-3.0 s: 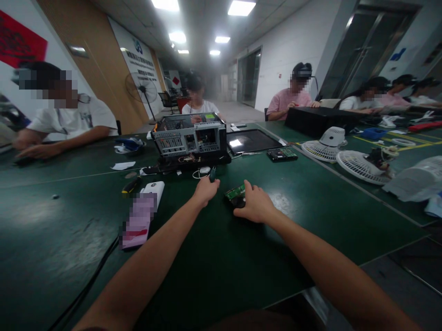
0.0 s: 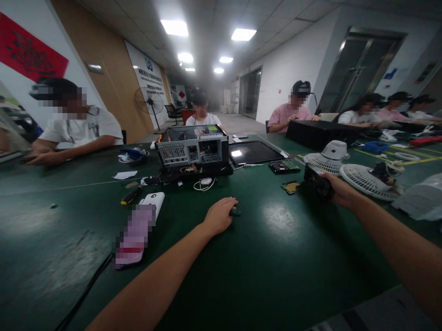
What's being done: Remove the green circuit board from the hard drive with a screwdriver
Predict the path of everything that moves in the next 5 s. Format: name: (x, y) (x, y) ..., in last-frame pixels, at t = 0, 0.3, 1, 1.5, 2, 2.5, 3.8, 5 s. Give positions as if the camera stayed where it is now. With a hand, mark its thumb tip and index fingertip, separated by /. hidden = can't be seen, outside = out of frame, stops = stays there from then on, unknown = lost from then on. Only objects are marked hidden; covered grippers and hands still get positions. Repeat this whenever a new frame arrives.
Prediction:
black hard drive: (318, 184) (311, 190) (259, 215) (245, 222) stops
green circuit board: (291, 188) (291, 188) (291, 188) (291, 188) (291, 188) (288, 185) (281, 178) (269, 192)
right hand: (320, 175)/(315, 181) (317, 186)/(304, 187) (268, 208)/(265, 213) (255, 216)/(260, 231) (279, 183)/(287, 177) (279, 185)/(288, 178) (281, 168)/(277, 168) (276, 176)/(262, 182)

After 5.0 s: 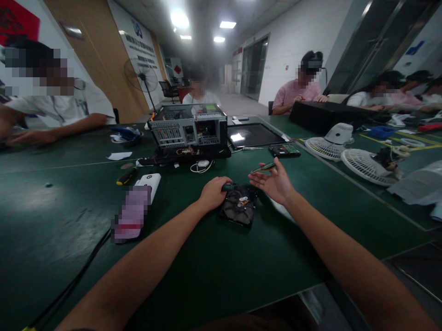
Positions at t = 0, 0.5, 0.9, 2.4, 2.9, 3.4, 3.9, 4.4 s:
green circuit board: (264, 168) (256, 177) (252, 180) (248, 188) (248, 190) (247, 191) stops
right hand: (276, 157)/(260, 164) (262, 167)/(253, 169) (253, 182)/(253, 169) (247, 190)/(244, 179) (248, 192)/(243, 179) (249, 192)/(244, 180) (249, 194)/(245, 183) (249, 193)/(245, 184)

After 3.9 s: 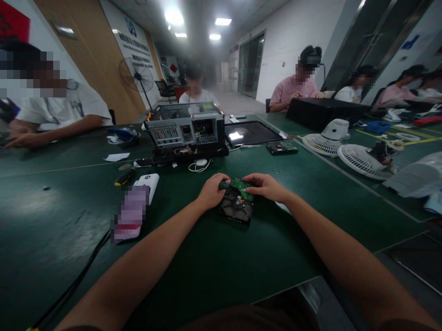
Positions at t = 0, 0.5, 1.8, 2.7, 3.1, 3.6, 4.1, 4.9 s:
black hard drive: (237, 203) (237, 203) (237, 203) (237, 203) (237, 203) (245, 197) (243, 195) (240, 187)
green circuit board: (242, 188) (240, 189) (242, 188) (247, 187) (247, 187) (253, 181) (248, 178) (248, 172)
green-handled screwdriver: (224, 186) (225, 187) (227, 187) (227, 174) (248, 171) (275, 169) (263, 169) (265, 172)
left hand: (228, 182)/(231, 182) (227, 184)/(234, 181) (225, 187)/(235, 182) (223, 176)/(225, 159) (241, 177)/(242, 159) (243, 200)/(227, 181) (250, 218)/(229, 185) (239, 211)/(233, 180)
right hand: (247, 191)/(243, 180) (247, 190)/(243, 181) (247, 190)/(241, 182) (245, 179)/(243, 171) (248, 177)/(245, 169) (277, 158)/(274, 160) (260, 168)/(259, 168) (262, 172)/(261, 170)

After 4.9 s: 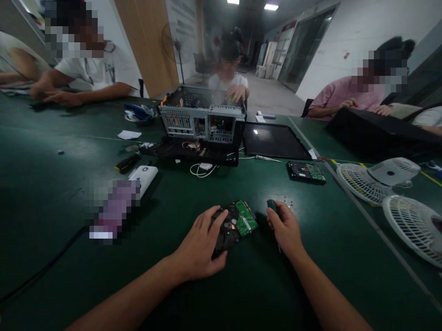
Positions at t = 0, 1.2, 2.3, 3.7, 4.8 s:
black hard drive: (231, 226) (234, 243) (238, 251) (245, 250) (243, 234)
green circuit board: (245, 218) (249, 239) (254, 253) (264, 244) (260, 231)
green-handled screwdriver: (272, 209) (312, 206) (278, 212) (273, 217) (279, 225)
left hand: (222, 251)/(227, 211) (230, 214)/(227, 205) (225, 257)/(233, 217) (276, 281)/(274, 247) (262, 251)/(263, 246)
right hand: (268, 209)/(268, 204) (303, 204)/(302, 201) (273, 211)/(271, 208) (266, 215)/(263, 215) (269, 209)/(267, 205)

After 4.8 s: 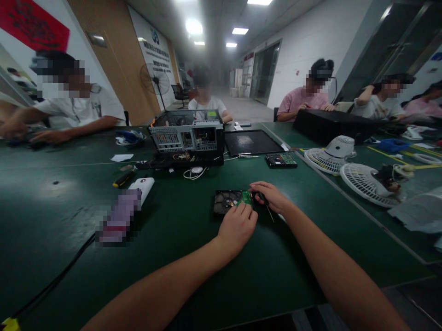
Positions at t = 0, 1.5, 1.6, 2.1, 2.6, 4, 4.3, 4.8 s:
green-handled screwdriver: (262, 198) (252, 182) (253, 180) (259, 175) (265, 172) (260, 174) (255, 175) (254, 175)
left hand: (251, 216)/(253, 215) (251, 224)/(248, 204) stops
right hand: (252, 187)/(251, 186) (250, 184)/(252, 173) (252, 183)/(254, 172) (253, 178)/(263, 166) (258, 179)/(270, 163) (255, 179)/(265, 164) (251, 181)/(261, 166) (250, 181)/(258, 165)

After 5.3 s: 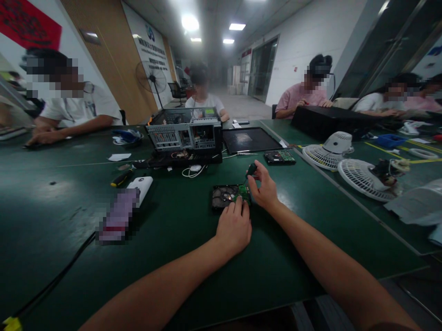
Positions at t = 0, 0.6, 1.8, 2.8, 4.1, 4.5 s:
green circuit board: (243, 193) (243, 193) (243, 193) (232, 191) (236, 188) (237, 188)
green-handled screwdriver: (251, 170) (253, 170) (244, 169) (220, 166) stops
left hand: (250, 220)/(248, 200) (249, 219)/(248, 199) (250, 168)/(249, 164) (222, 161)/(221, 157) (222, 164)/(228, 156) (221, 161)/(223, 156)
right hand: (250, 178)/(256, 161) (253, 176)/(257, 163) (244, 180)/(251, 165) (237, 188)/(234, 184) (244, 184)/(243, 181) (246, 182)/(244, 182)

